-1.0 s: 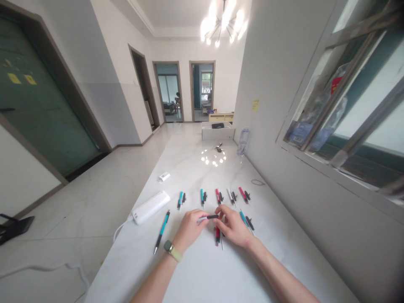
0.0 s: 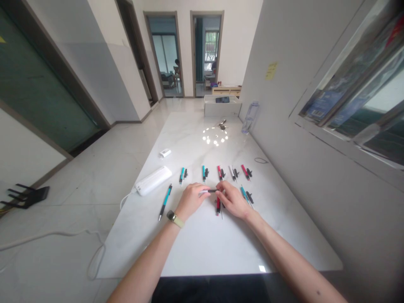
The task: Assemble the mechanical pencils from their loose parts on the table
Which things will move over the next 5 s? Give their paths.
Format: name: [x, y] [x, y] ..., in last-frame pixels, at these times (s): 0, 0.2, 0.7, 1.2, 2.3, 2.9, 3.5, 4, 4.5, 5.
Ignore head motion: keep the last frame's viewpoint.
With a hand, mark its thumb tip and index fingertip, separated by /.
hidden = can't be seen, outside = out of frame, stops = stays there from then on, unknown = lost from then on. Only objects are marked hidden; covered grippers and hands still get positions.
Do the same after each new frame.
left hand: [209, 194]/[212, 190] [210, 195]/[212, 191] [209, 195]/[212, 192] [209, 195]/[213, 194] [209, 195]/[213, 194] [209, 196]/[213, 195] [209, 195]/[212, 194] [210, 196]/[212, 197] [210, 195]/[211, 200] [204, 189]/[208, 188]
right hand: [219, 192]/[218, 192] [218, 192]/[218, 192] [217, 194]/[218, 195] [218, 193]/[218, 195] [218, 193]/[218, 196] [217, 193]/[217, 198] [218, 192]/[215, 192] [218, 193]/[218, 198] [218, 192]/[221, 201] [213, 203]/[214, 206]

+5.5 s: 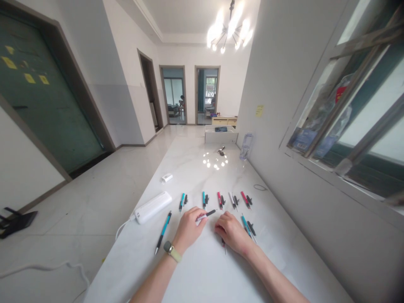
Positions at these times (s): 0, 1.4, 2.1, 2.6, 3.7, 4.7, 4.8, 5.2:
left hand: [205, 217]/[209, 217] [208, 222]/[212, 222] [211, 222]/[214, 218] [209, 221]/[211, 225] [210, 223]/[213, 223] [211, 222]/[211, 222] [210, 220]/[211, 219] [195, 204]/[193, 200]
right hand: [218, 226]/[217, 232] [224, 216]/[222, 217] [220, 219]/[216, 219] [218, 219]/[217, 222] [219, 219]/[220, 226] [218, 218]/[222, 229] [219, 217]/[222, 228] [223, 215]/[223, 221]

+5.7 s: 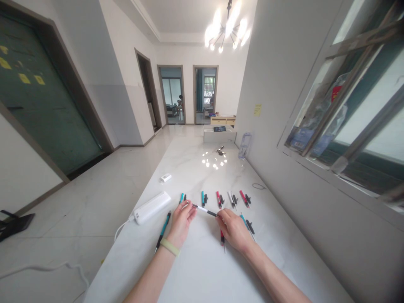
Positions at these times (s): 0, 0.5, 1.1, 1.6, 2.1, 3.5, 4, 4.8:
white mechanical pencil with black grip: [205, 210] [202, 210] [203, 211] [204, 210] [202, 210] [199, 217] [200, 218] [199, 222]
left hand: [192, 203]/[190, 202] [192, 203]/[188, 198] [191, 202]/[188, 201] [192, 203]/[187, 200] [198, 205]/[192, 197] [198, 208]/[195, 199] stops
right hand: [220, 218]/[219, 221] [216, 220]/[220, 232] [217, 219]/[219, 226] [218, 216]/[223, 228] [214, 222]/[221, 234] [217, 219]/[224, 230] stops

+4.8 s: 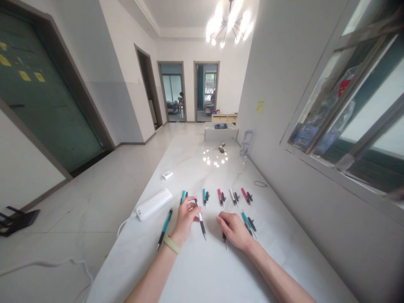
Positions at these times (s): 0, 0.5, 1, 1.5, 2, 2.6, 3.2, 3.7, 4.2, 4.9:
white mechanical pencil with black grip: [201, 219] [202, 221] [180, 224] [172, 227] [170, 228] [167, 229] [167, 230] [168, 230] [169, 227] [169, 227]
red pencil barrel: [224, 237] [224, 237] [224, 237] [224, 237] [224, 237] [224, 237] [224, 237] [224, 237] [224, 237] [230, 229]
left hand: [201, 207]/[197, 198] [205, 213]/[201, 198] [185, 215]/[187, 204] [178, 210]/[179, 205] [174, 214]/[179, 209] [170, 215]/[175, 207] [170, 215]/[176, 207] [171, 214]/[176, 207] [199, 220]/[203, 215] [231, 236]/[234, 228]
right hand: [218, 216]/[225, 228] [218, 217]/[224, 228] [219, 217]/[224, 228] [219, 217]/[223, 229] [219, 217]/[224, 228] [219, 217]/[225, 227] [219, 216]/[226, 227] [221, 215]/[228, 225] [238, 200]/[240, 210] [235, 204]/[238, 214]

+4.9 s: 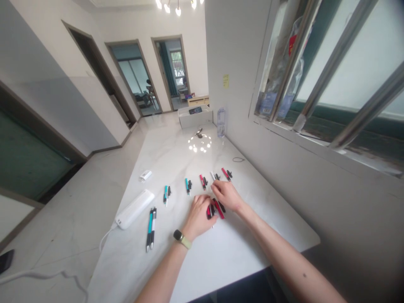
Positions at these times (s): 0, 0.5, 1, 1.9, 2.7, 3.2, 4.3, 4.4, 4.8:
red pencil barrel: [209, 211] [202, 214] [201, 213] [190, 211] [184, 205] [185, 207] [190, 213] [191, 215] [179, 205]
thin white lead tube: [213, 225] [213, 225] [213, 225] [213, 225] [213, 225] [213, 225] hidden hidden [192, 206]
left hand: [215, 215]/[216, 207] [210, 215]/[212, 208] [207, 215]/[209, 208] [194, 211]/[203, 203] [188, 211]/[192, 203] [194, 211]/[195, 207] [192, 225]/[197, 210] [192, 226]/[197, 210] [193, 212]/[194, 206]
right hand: [214, 186]/[218, 194] [212, 206]/[212, 206] [215, 211]/[214, 211] [210, 204]/[208, 208] [206, 200]/[204, 204] [208, 198]/[205, 201] [207, 194]/[204, 198] [207, 194]/[205, 198] [200, 199]/[201, 204]

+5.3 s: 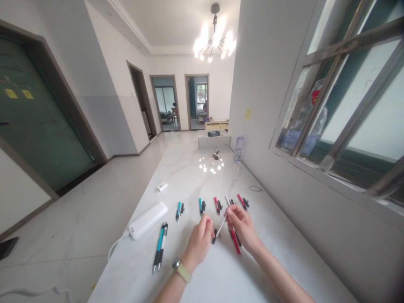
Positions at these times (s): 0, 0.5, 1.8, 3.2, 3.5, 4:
red pencil barrel: [208, 221] [213, 227] stops
thin white lead tube: [222, 226] [225, 217] [219, 224] stops
right hand: [228, 210]/[228, 213] [235, 206]/[235, 209] [221, 218]/[221, 221] [221, 218]/[224, 225] stops

